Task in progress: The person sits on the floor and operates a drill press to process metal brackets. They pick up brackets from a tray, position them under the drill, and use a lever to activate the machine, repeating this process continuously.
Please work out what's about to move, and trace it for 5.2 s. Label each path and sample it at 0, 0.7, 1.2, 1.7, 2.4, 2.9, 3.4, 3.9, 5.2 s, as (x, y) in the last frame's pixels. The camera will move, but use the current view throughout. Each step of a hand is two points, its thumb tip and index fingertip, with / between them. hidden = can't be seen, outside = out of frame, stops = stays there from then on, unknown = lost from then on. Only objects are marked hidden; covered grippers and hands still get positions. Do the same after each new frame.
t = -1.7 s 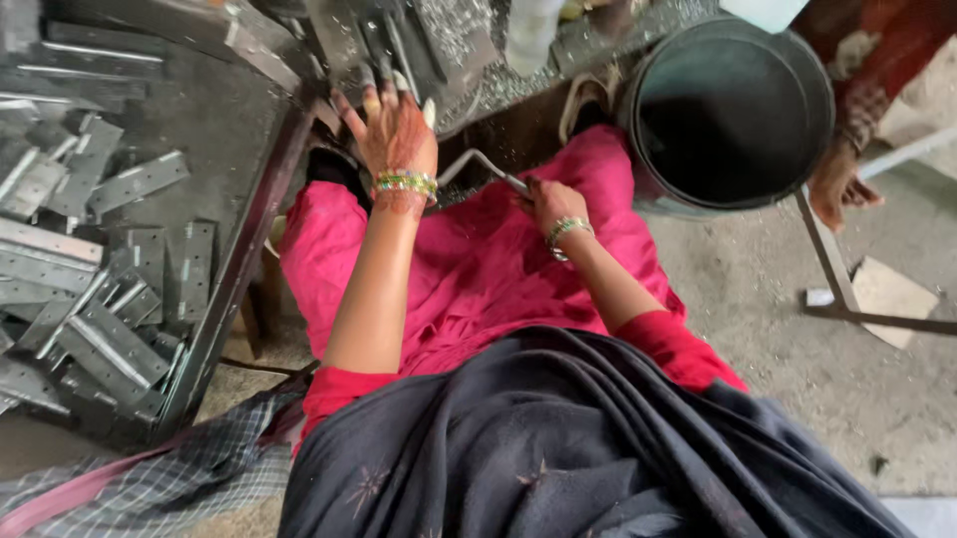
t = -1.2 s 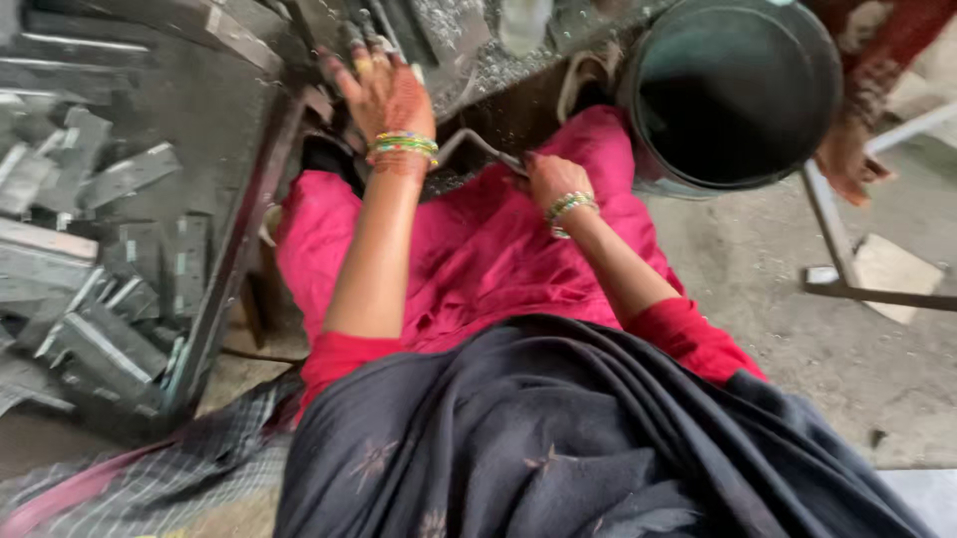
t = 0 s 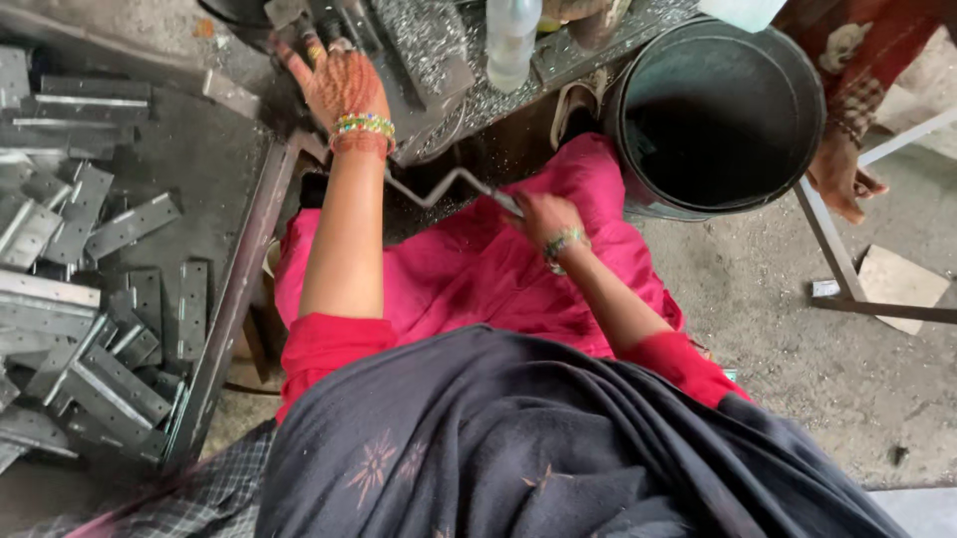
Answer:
bent metal drill press lever: (499, 197) (471, 165) (470, 153) (477, 160) (501, 142) (487, 146) (492, 168) (480, 173) (493, 193)
steel hinge bracket: hidden hidden hidden hidden hidden hidden (96, 233) (184, 255) (359, 101)
left hand: (354, 67)/(347, 64) (347, 120)/(312, 65) (228, 222)/(172, 217) (219, 184)/(152, 195) (219, 189)/(187, 194) (194, 168)/(165, 162) (142, 195)/(119, 185) (181, 240)/(189, 253) (405, 135)/(378, 125)
right hand: (504, 213)/(521, 203) (466, 173)/(483, 162) (474, 151)/(494, 155) (498, 138)/(514, 139) (512, 116)/(535, 118) (509, 135)/(530, 131) (513, 157)/(533, 151) (499, 176)/(520, 161) (526, 209)/(527, 194)

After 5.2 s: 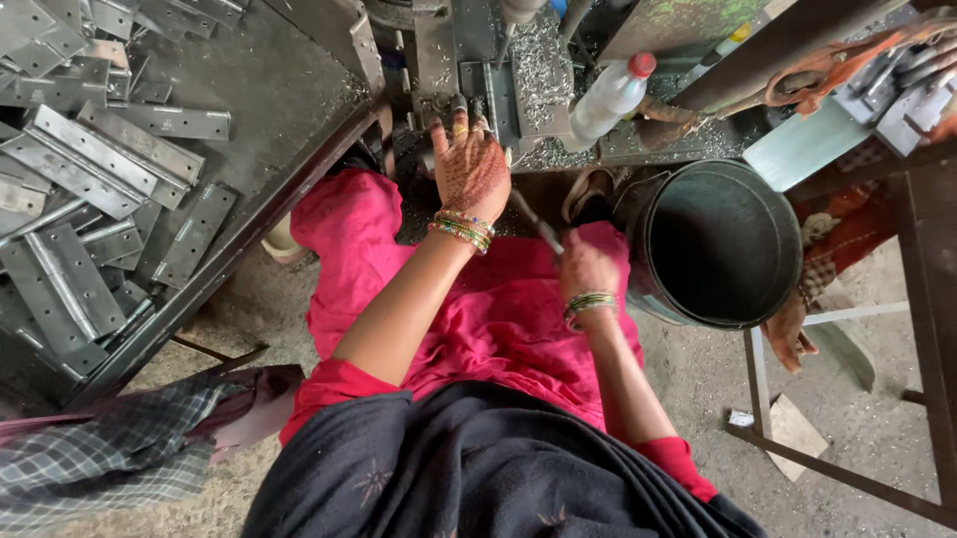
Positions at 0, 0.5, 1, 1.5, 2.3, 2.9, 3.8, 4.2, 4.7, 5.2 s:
bent metal drill press lever: (541, 229) (531, 239) (545, 228) (614, 228) stops
steel hinge bracket: (484, 102) (469, 68) (492, 89) (513, 109) stops
left hand: (509, 148)/(485, 129) (486, 127)/(471, 124) (471, 135)/(470, 129) (368, 246)/(345, 227) (367, 256)/(342, 242) (361, 263)/(346, 246) (376, 256)/(353, 246) (375, 258)/(352, 249) (369, 258)/(346, 247) (363, 258)/(339, 250)
right hand: (565, 254)/(569, 242) (541, 262)/(555, 245) (550, 248)/(572, 238) (626, 294)/(627, 287) (541, 293)/(535, 275) (548, 322)/(553, 304) (560, 279)/(565, 269) (561, 299)/(564, 300) (550, 312)/(550, 305) (554, 290)/(557, 268)

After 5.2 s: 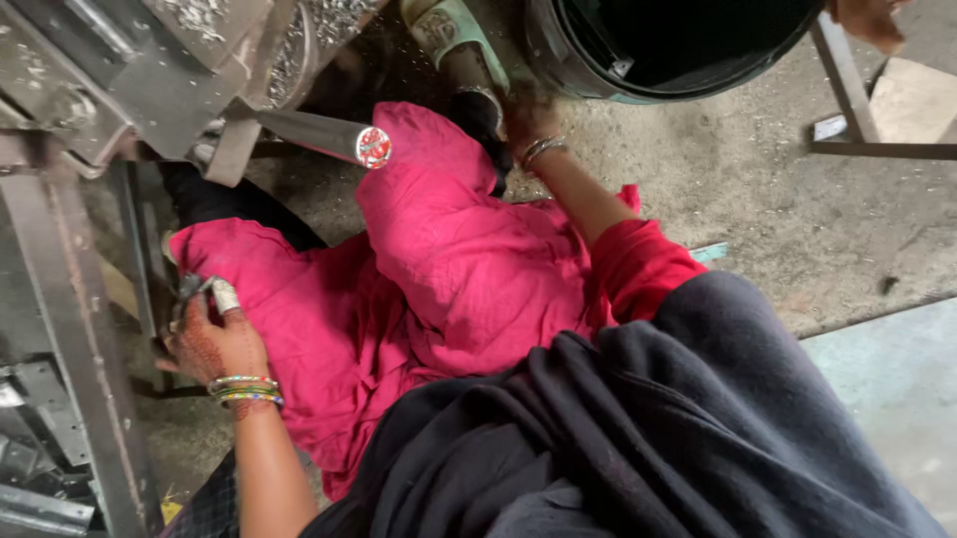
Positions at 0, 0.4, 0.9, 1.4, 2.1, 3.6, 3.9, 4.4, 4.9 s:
bent metal drill press lever: (321, 134) (321, 134) (321, 134) (321, 134) (321, 134) (321, 134) (205, 85) (177, 117) (183, 80)
left hand: (227, 281)/(208, 283) (223, 286)/(206, 288) (229, 286)/(215, 283) (222, 297)/(212, 295) (229, 290)/(216, 293) (268, 299)/(195, 303) (218, 293)/(141, 305) outside unknown
right hand: (510, 117)/(498, 85) (506, 119)/(501, 98) (498, 129)/(500, 115) (449, 146)/(466, 124) (524, 96)/(551, 87) (441, 230)/(412, 186) (295, 204)/(239, 155) (165, 106)/(154, 65) (165, 56)/(173, 38)

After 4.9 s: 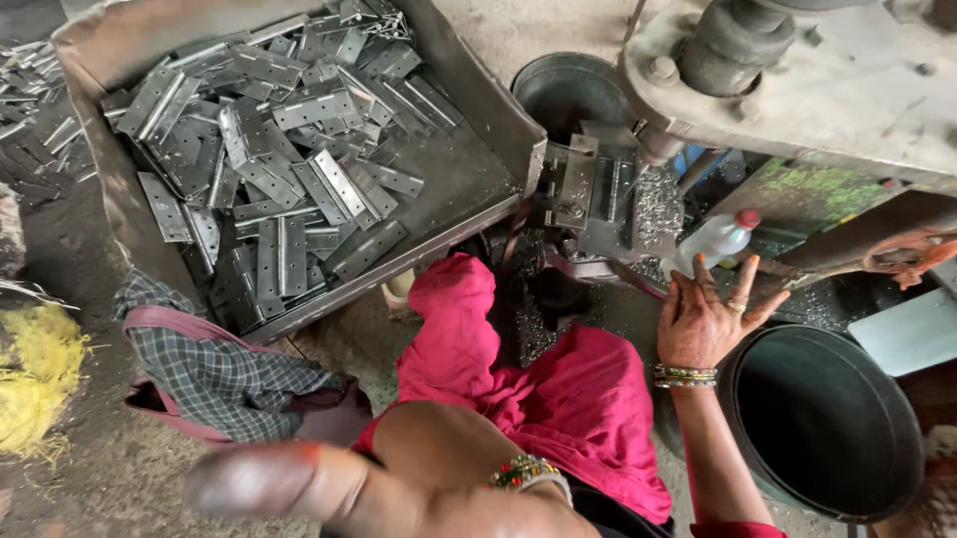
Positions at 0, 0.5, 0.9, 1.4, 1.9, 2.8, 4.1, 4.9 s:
bent metal drill press lever: (643, 284) (646, 290) (641, 287) (637, 280) (619, 347) (616, 349) (625, 326) (623, 332)
steel hinge bracket: (615, 190) (615, 190) (615, 190) (615, 190) (606, 189) (612, 164) (598, 201) (602, 209)
left hand: (511, 526)/(497, 401) (488, 481)/(461, 361) (494, 443)/(460, 323) (605, 230)/(589, 184) (595, 226)/(598, 204) (602, 193)/(597, 186) (596, 240)/(589, 223) (608, 239)/(597, 210)
right hand: (675, 285)/(678, 284) (680, 289)/(677, 283) (685, 287)/(683, 281) (656, 284)/(664, 273) (631, 363)/(644, 363) (626, 368)/(638, 361) (628, 345)/(645, 341) (625, 349)/(641, 346)

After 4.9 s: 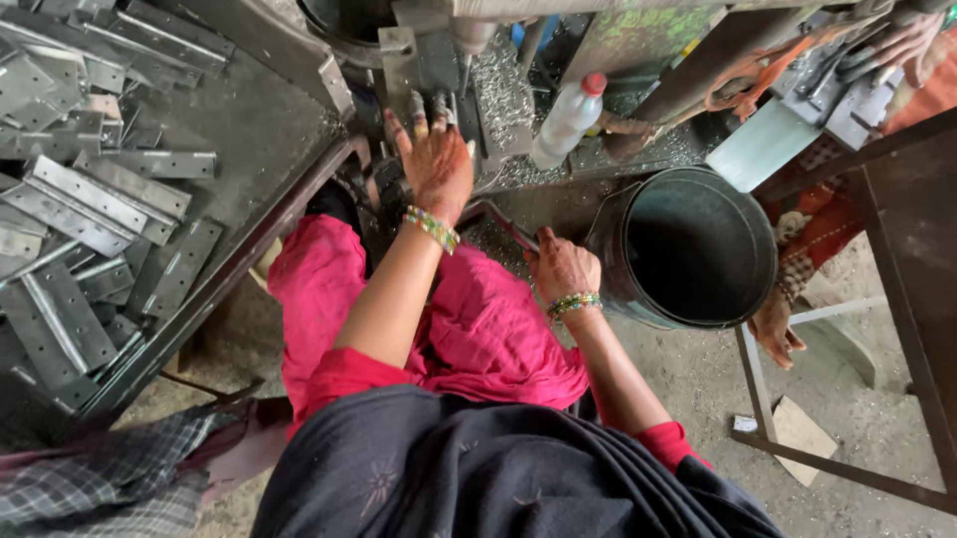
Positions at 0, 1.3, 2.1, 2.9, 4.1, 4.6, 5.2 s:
bent metal drill press lever: (520, 236) (518, 236) (513, 246) (515, 240) (497, 215) (494, 203) (508, 216)
steel hinge bracket: (449, 108) (443, 86) (437, 94) (442, 76) (433, 81) stops
steel hinge bracket: (175, 37) (175, 37) (175, 37) (175, 37) (175, 37) (175, 37) (153, 66)
left hand: (468, 141)/(446, 110) (454, 138)/(441, 128) (456, 148)/(447, 157) (456, 124)/(444, 116) (132, 193)/(108, 181) (226, 109)/(226, 110) (217, 102)/(212, 97)
right hand: (527, 254)/(542, 245) (519, 259)/(531, 252) (514, 258)/(530, 258) (522, 262)/(543, 255) (528, 190)/(540, 191) (525, 182)/(540, 179) (546, 197)/(558, 194)

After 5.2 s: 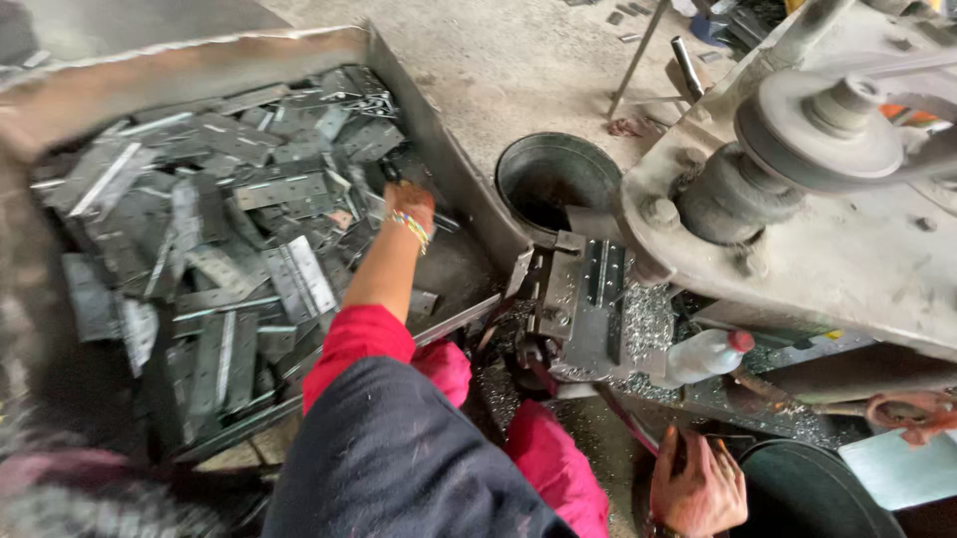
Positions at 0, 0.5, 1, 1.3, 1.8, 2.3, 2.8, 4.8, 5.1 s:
bent metal drill press lever: (631, 423) (613, 432) (614, 443) (623, 445) (609, 459) (598, 456) (604, 457) (603, 446) (593, 443)
steel hinge bracket: (603, 273) (603, 273) (603, 273) (603, 273) (582, 323) (591, 305) (594, 293) hidden hidden
steel hinge bracket: (395, 175) (395, 321) stops
left hand: (419, 213)/(417, 207) (390, 291)/(392, 282) (564, 371)/(560, 362) (590, 398)/(601, 369) (580, 378)/(582, 343) (584, 363)/(583, 346) (591, 344)/(585, 334) (583, 378)/(567, 355) (592, 365)/(574, 337)
right hand: (676, 426)/(686, 428) (638, 439)/(646, 437) (633, 447)/(647, 451) (623, 457)/(646, 458) (608, 481)/(630, 474) (602, 473)/(617, 470) (597, 471)/(616, 469) (615, 451)/(627, 452) (603, 460)/(625, 454)

